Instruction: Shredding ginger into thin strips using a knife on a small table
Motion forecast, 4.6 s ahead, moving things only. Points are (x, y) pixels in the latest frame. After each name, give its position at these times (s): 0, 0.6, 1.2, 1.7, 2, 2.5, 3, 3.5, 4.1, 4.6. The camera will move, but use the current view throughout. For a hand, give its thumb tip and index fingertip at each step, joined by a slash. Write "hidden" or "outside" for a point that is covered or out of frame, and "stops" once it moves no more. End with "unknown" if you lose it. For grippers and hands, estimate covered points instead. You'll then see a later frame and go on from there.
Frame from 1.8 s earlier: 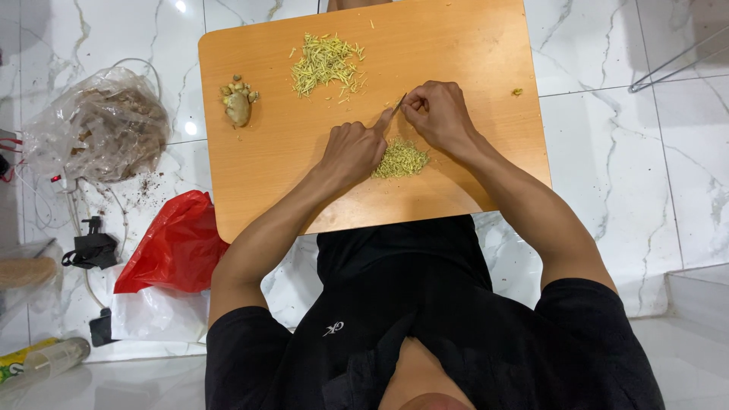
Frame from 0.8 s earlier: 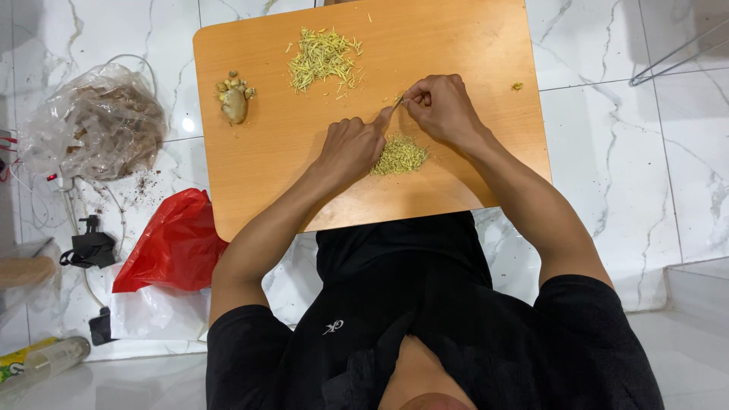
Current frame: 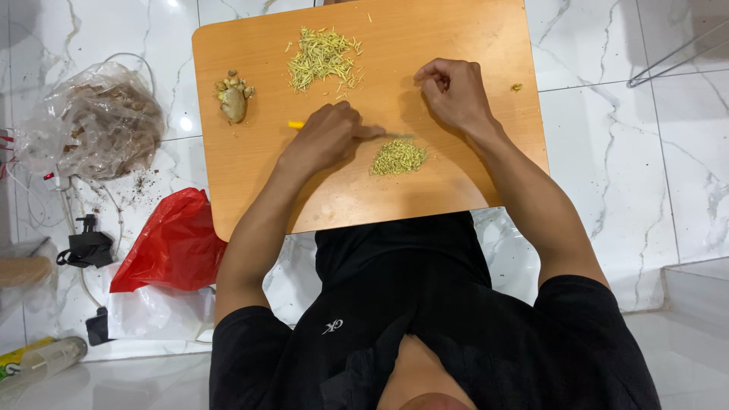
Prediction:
yellow-handled knife: (352, 131) (354, 122) (309, 93) (316, 86) (317, 82) (322, 84) (319, 82) (327, 92) (327, 88) (317, 76)
left hand: (361, 134)/(380, 133) (359, 134)/(380, 130) (329, 71)/(327, 41) (318, 78)/(316, 67) (316, 78)/(320, 76) (321, 78)/(322, 72) (321, 73)/(322, 64) (332, 78)/(329, 78) (330, 71)/(327, 73) (318, 73)/(318, 64)
right hand: (430, 85)/(416, 83) (403, 133)/(400, 129) (397, 133)/(397, 134) (408, 137)/(405, 145) (400, 141)/(393, 136) (398, 133)/(397, 132) (397, 112)/(394, 111) (397, 114)/(392, 110) (397, 114)/(392, 110) (397, 109)/(391, 98)

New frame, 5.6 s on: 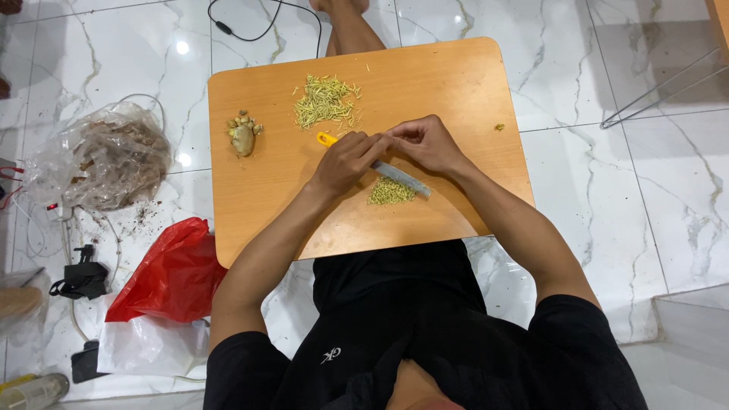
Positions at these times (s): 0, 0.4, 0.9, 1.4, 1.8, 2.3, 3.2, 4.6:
yellow-handled knife: (374, 165) (372, 162) (363, 154) (360, 153) (365, 163) stops
left hand: (382, 148)/(389, 139) (379, 147)/(389, 141) (364, 154)/(373, 143) (363, 165)/(369, 130) (366, 173)/(376, 142) (369, 174)/(377, 144) (370, 176)/(379, 146) (369, 172)/(374, 143)

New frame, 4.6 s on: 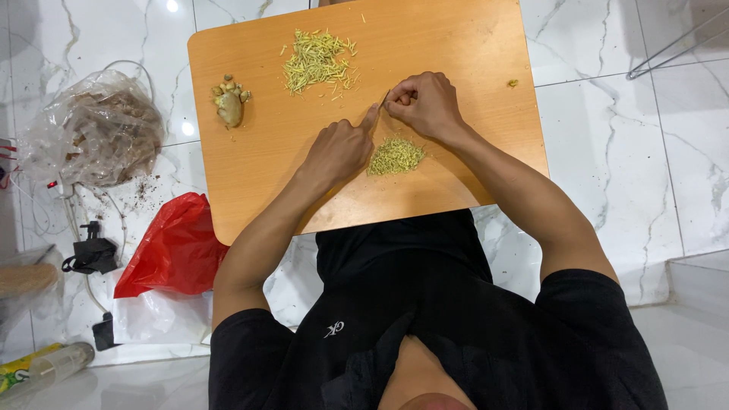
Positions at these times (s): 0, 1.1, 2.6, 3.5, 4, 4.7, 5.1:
yellow-handled knife: (363, 130) (365, 129) (310, 71) (311, 67) (325, 79) (328, 79) (321, 75)
left hand: (367, 139)/(371, 105) (365, 139)/(371, 105) (316, 82)/(320, 62) (310, 74)/(313, 56) (326, 82)/(330, 74) (322, 82)/(326, 75) (318, 71)/(322, 58)
right hand: (391, 107)/(391, 106) (396, 106)/(396, 106) (421, 90)/(411, 106) (398, 90)/(399, 97) stops

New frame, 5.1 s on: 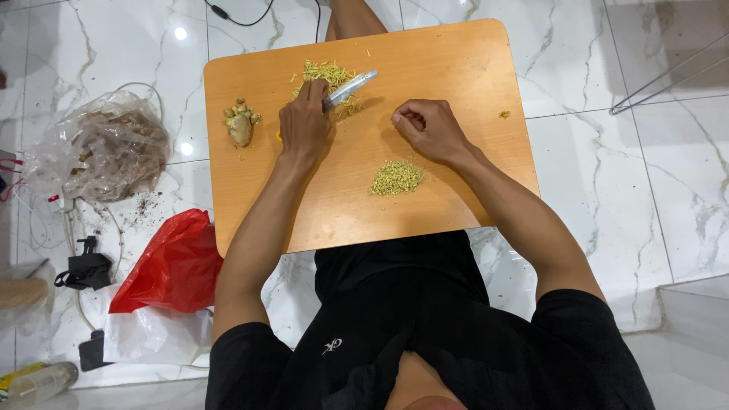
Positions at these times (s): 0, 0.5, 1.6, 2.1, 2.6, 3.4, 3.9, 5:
yellow-handled knife: (326, 105) (322, 99) (335, 108) (318, 95) (316, 96) (321, 107) (359, 137) (356, 126)
left hand: (323, 101)/(327, 89) (320, 107)/(322, 101) (337, 107)/(340, 78) (320, 91)/(326, 80) (316, 95)/(320, 77) (325, 110)/(321, 103) (368, 130)/(372, 123) (360, 138)/(364, 105)
right hand: (399, 120)/(395, 125) (398, 123)/(394, 124) (397, 117)/(394, 122) (399, 116)/(395, 126) (399, 115)/(394, 126) (396, 121)/(393, 125) (391, 120)/(379, 109) (396, 132)/(395, 127)

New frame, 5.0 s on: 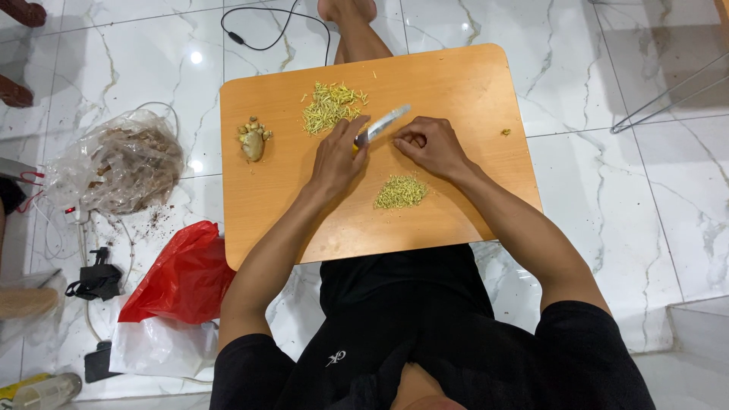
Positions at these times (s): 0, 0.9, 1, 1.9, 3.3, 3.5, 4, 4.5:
yellow-handled knife: (361, 139) (368, 161) stops
left hand: (364, 150)/(369, 119) (372, 170)/(385, 140) stops

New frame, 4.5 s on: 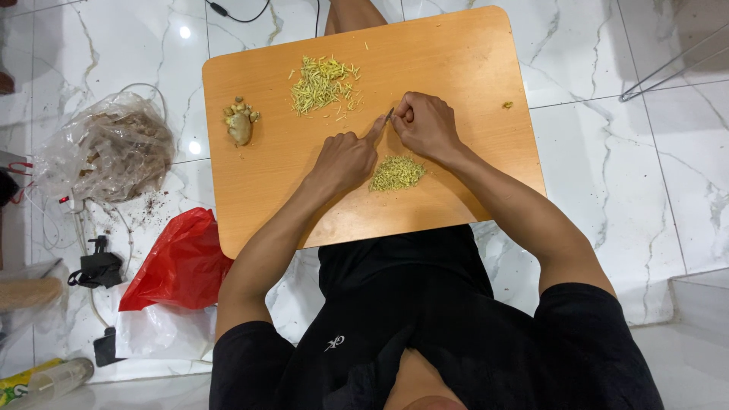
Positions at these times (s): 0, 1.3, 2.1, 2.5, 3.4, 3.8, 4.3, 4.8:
yellow-handled knife: (366, 142) (353, 143) (339, 118) (359, 135) (363, 145) (363, 150) (367, 153) (362, 157)
left hand: (371, 152)/(381, 121) (362, 143)/(379, 130) (349, 118)/(362, 108) (361, 140)/(375, 120) (367, 152)/(375, 127) (369, 154)/(377, 132) (372, 151)/(380, 133) (368, 154)/(375, 139)
right hand: (397, 124)/(398, 122) (412, 111)/(403, 112) (406, 157)/(402, 148) (408, 138)/(406, 131) (399, 131)/(396, 124) stops

